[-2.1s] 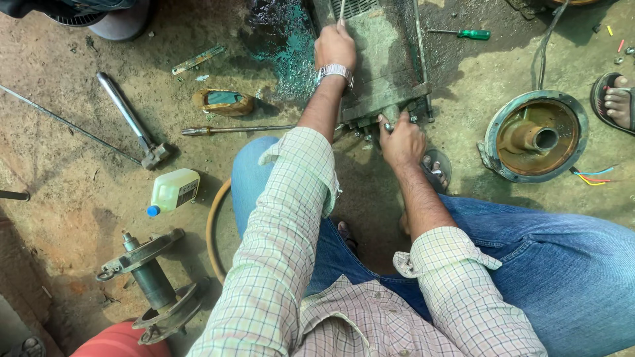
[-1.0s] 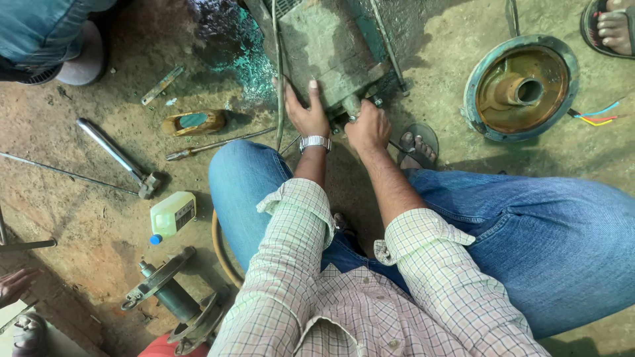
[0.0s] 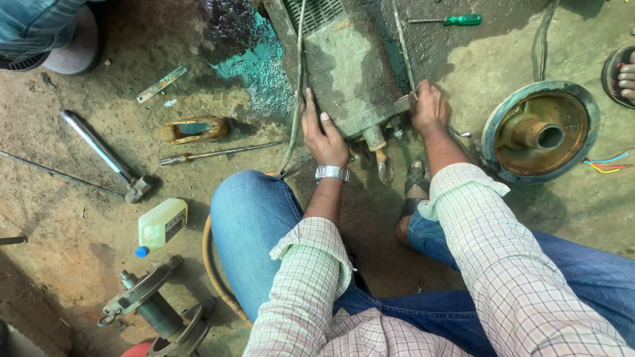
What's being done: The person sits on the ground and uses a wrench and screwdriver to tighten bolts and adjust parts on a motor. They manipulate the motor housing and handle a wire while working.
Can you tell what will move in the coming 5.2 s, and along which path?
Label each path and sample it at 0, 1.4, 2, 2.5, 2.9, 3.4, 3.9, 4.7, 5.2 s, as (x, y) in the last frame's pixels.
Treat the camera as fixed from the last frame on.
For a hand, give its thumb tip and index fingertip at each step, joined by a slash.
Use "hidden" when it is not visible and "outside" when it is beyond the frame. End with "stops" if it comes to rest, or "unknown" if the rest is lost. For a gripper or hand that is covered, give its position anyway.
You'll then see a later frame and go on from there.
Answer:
silver offset ring wrench: (443, 122) (472, 83) (472, 83) (472, 83) (472, 83) (472, 83) (472, 83) (478, 76) hidden
grey metal pump motor: (342, 55) (335, 51) (338, 46) (333, 45) (335, 43) (335, 44) (338, 52) (337, 53) (331, 50)
long steel tie bolt: (403, 42) outside stops
left hand: (323, 114)/(307, 90) (306, 83)/(285, 77) (318, 86)/(288, 74) (326, 83)/(290, 74) (327, 81)/(288, 76) (327, 80)/(288, 75) (327, 80)/(288, 76) (332, 89)/(296, 81) (339, 87)/(301, 79)
right hand: (410, 96)/(421, 79) (373, 146)/(415, 108) (378, 147)/(406, 115) (379, 146)/(410, 115) (379, 145)/(410, 115) (381, 147)/(411, 115) (380, 145)/(406, 112) (469, 60)/(476, 53) unknown

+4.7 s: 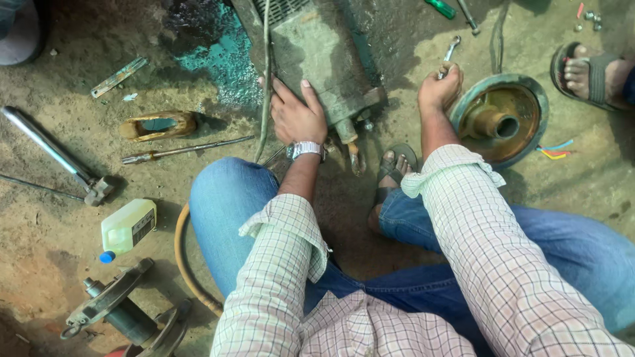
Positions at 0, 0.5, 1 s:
left hand: (305, 83)/(268, 75) (312, 82)/(273, 74) (317, 78)/(275, 69)

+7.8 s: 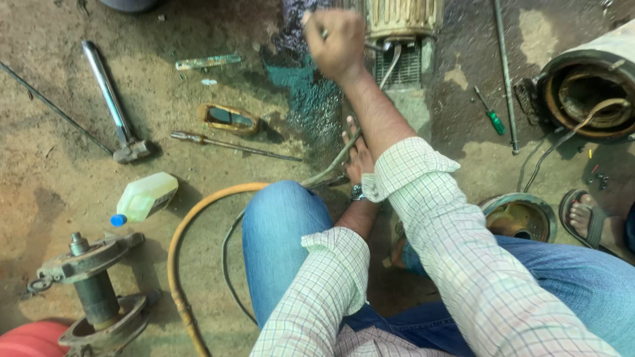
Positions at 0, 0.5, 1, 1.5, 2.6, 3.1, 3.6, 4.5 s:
silver offset ring wrench: (353, 40) (427, 44) (422, 26) (449, 52) (446, 47) hidden hidden (467, 126)
left hand: (398, 144)/(362, 116) (410, 149)/(360, 115) (404, 151)/(357, 118) (410, 150)/(356, 117) (408, 150)/(354, 115) (401, 154)/(354, 118) (390, 148)/(359, 119) (391, 131)/(357, 106)
right hand: (305, 17)/(314, 40) (456, 3)/(461, 5) (422, 6)/(414, 16) (507, 22)/(497, 44) (511, 15)/(494, 38) unknown

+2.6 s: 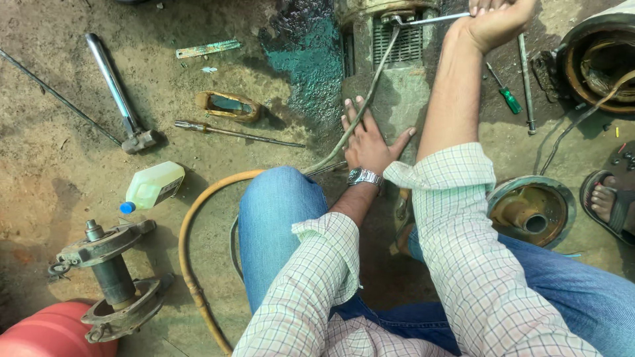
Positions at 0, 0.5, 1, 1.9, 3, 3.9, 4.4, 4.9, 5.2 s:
silver offset ring wrench: (452, 17) hidden hidden (476, 103) (422, 37) (362, 29) (411, 27) (452, 25) (349, 37)
left hand: (413, 131)/(355, 96) (406, 136)/(356, 99) (396, 131)/(362, 101) (395, 112)/(359, 87) (389, 130)/(366, 117) (353, 22)/(340, 17) unknown

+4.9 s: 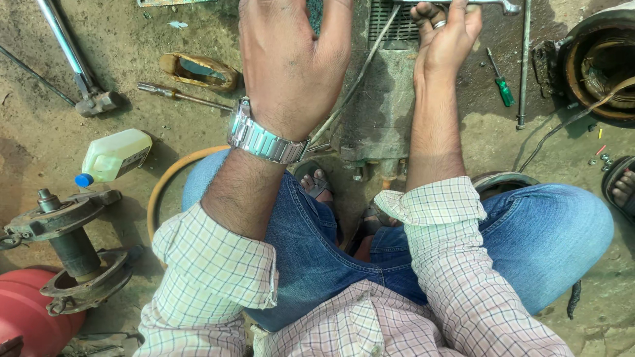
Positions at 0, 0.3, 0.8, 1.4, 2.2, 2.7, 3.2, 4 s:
silver offset ring wrench: (458, 2) (341, 5) hidden hidden hidden hidden (419, 9) (335, 20)
right hand: outside (337, 4)/(338, 13) (295, 16)/(306, 12) outside/(366, 0) outside (326, 11)/(330, 11) outside (299, 41)/(308, 28)

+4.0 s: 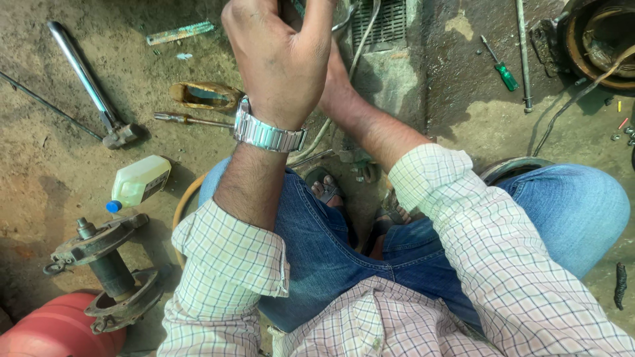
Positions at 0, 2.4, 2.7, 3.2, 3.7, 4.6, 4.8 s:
silver offset ring wrench: (317, 28) hidden outside outside outside (321, 19) (313, 29)
left hand: outside/(311, 8) (207, 9)/outside outside (113, 14)/outside (105, 0)/outside outside outside

